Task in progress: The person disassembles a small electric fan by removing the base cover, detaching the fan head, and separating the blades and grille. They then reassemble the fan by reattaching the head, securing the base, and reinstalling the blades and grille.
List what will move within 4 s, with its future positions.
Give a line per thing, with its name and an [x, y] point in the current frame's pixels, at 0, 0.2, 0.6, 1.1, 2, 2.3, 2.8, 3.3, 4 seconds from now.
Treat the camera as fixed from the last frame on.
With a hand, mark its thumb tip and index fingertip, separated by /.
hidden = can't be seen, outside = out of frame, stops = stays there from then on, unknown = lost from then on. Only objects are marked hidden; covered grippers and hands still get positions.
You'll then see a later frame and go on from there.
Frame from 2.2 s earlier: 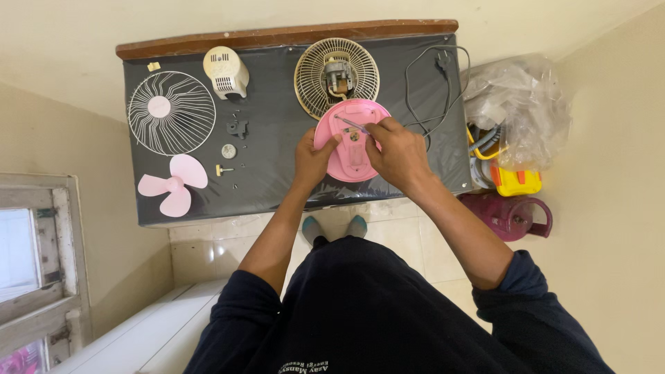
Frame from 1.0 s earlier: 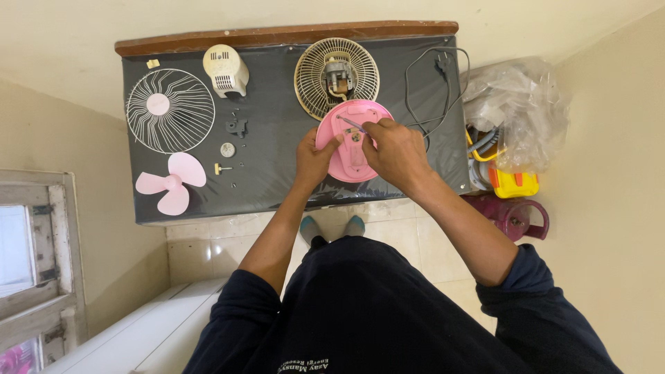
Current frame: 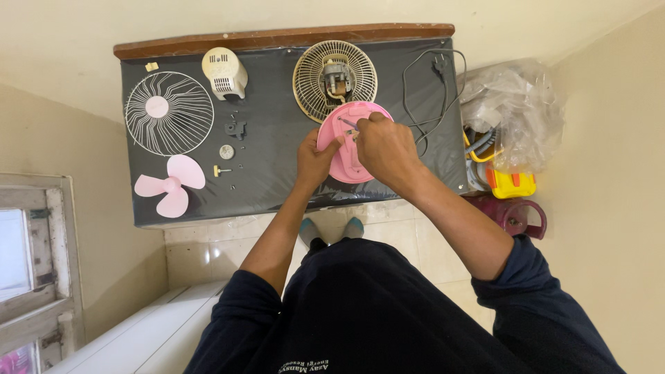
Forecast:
right hand: [360, 136]/[365, 134] [358, 131]/[367, 135] [359, 140]/[360, 131] [360, 135]/[355, 126] [354, 137]/[354, 127] [354, 132]/[362, 131] [354, 134]/[352, 122] [352, 130]/[360, 129] [363, 130]/[361, 126]

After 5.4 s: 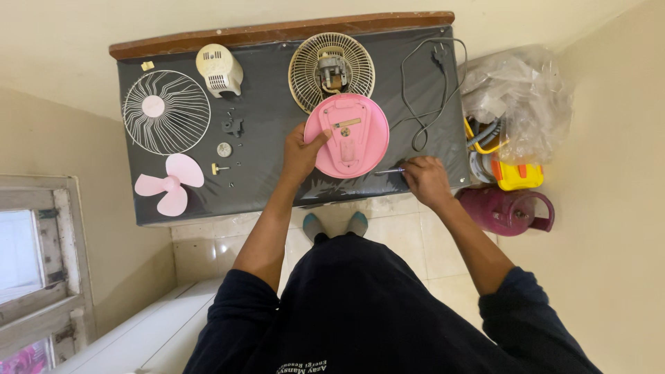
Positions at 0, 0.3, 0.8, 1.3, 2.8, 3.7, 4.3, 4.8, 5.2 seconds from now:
round pink fan base: [347, 135] [347, 136] [347, 136] [349, 137] [351, 136] [349, 136] [349, 138] [346, 147] [348, 152]
small metal screw: [329, 114] [329, 114] [329, 114] hidden hidden hidden hidden hidden [348, 130]
left hand: [328, 132]/[326, 125] [327, 133]/[326, 126] [329, 132]/[327, 127] [330, 132]/[328, 130] [331, 133]/[329, 128] [331, 133]/[329, 130] [329, 135]/[328, 130] [330, 146]/[328, 142] [332, 153]/[331, 146]
right hand: [404, 174]/[402, 167] [401, 175]/[398, 167] [406, 138]/[408, 131] [334, 116]/[336, 110] [330, 116]/[333, 112] [329, 116]/[332, 113] [328, 120]/[334, 120] [339, 130]/[341, 126] [349, 135]/[349, 128]

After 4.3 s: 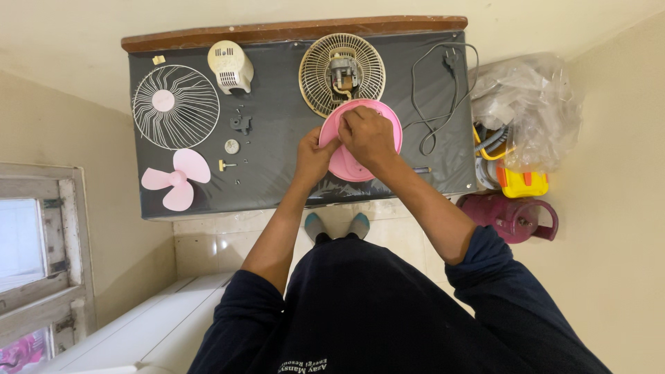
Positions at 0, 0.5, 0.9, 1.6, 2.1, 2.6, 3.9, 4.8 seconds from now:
round pink fan base: [359, 140] [356, 149] [358, 155] [357, 159] stops
small metal screw: hidden hidden [361, 133] [372, 134] [368, 147] [324, 172] [243, 186] [237, 186]
left hand: [341, 136]/[340, 132] [341, 148]/[339, 143] [343, 154]/[342, 147] [338, 160]/[325, 140] [368, 155]/[371, 149] [322, 178]/[325, 175] [235, 190]/[236, 186] [225, 195]/[224, 186]
right hand: [342, 122]/[347, 122] [352, 132]/[354, 128] [362, 138]/[362, 130] [376, 138]/[376, 131] [376, 155]/[374, 149] [330, 180]/[326, 174] [239, 190]/[238, 186] [243, 190]/[240, 183]

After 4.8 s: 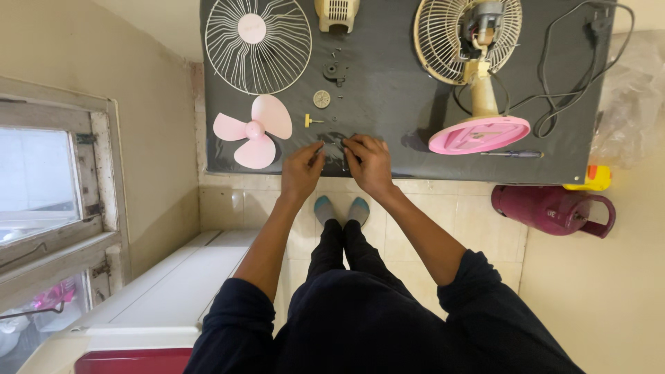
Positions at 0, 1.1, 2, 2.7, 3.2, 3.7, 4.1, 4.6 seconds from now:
round pink fan base: [479, 135] [479, 135] [486, 128] [488, 129] [504, 116] [488, 128] [486, 129] [483, 136]
cream fan body with motor and rear grille: [477, 51] [477, 51] [487, 48] [487, 45] [495, 46] [490, 44] stops
left hand: [323, 153]/[322, 143] [439, 191]/[437, 169] [487, 130]/[477, 102] [486, 125]/[484, 109] [512, 102]/[498, 90] [490, 122]/[481, 108] [488, 127]/[482, 111] [480, 134]/[474, 107]
right hand: [347, 150]/[345, 141] [492, 186]/[501, 173] [524, 133]/[543, 103] [528, 125]/[534, 111] [546, 104]/[550, 90] [528, 122]/[534, 107] [523, 127]/[531, 115] [519, 135]/[528, 123]

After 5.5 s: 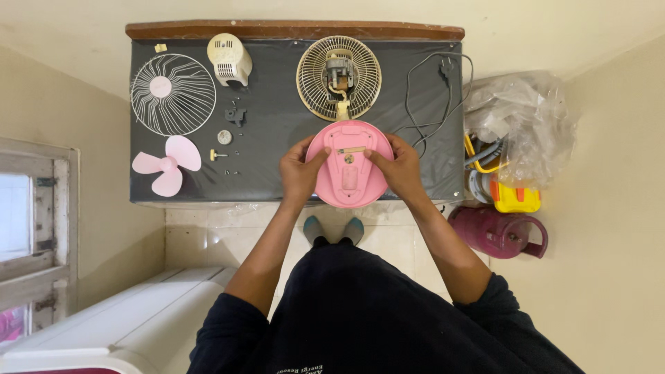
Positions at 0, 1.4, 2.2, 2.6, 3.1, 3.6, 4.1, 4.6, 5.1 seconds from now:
round pink fan base: [350, 163] [274, 153] [276, 160] [278, 158] stops
left hand: [328, 148]/[320, 136] [226, 157]/[232, 155] [250, 193]/[230, 158] [253, 189]/[232, 156] [251, 173]/[236, 155] [251, 170]/[239, 155] [250, 171]/[252, 156] [250, 170]/[250, 154] [255, 192]/[254, 173]
right hand: [366, 151]/[371, 138] [288, 166]/[293, 153] [280, 196]/[298, 162] [280, 193]/[299, 159] [282, 170]/[302, 151] [288, 162]/[304, 147] [285, 165]/[288, 150] [284, 166]/[288, 150] [299, 188]/[307, 173]

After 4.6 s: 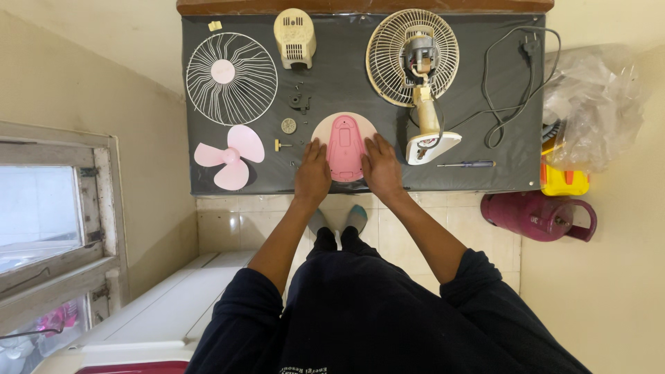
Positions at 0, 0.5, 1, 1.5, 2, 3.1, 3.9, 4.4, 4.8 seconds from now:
cream fan body with motor and rear grille: [419, 77] [419, 77] [419, 77] [419, 77] [424, 77] [422, 78] [438, 76] [437, 72] [434, 72]
left hand: [325, 161]/[324, 144] [338, 184]/[337, 164] [382, 195]/[380, 176] [430, 159]/[425, 137] [434, 155]/[422, 137] [433, 137]/[427, 127] [450, 124]/[446, 103] [450, 110]/[445, 95] [452, 108]/[446, 93]
right hand: [363, 155]/[368, 139] [388, 179]/[397, 163] [436, 178]/[451, 165] [471, 161]/[486, 141] [472, 158]/[482, 137] [487, 117]/[473, 113] [507, 106]/[488, 106] [508, 91]/[487, 93] [515, 108]/[500, 103]

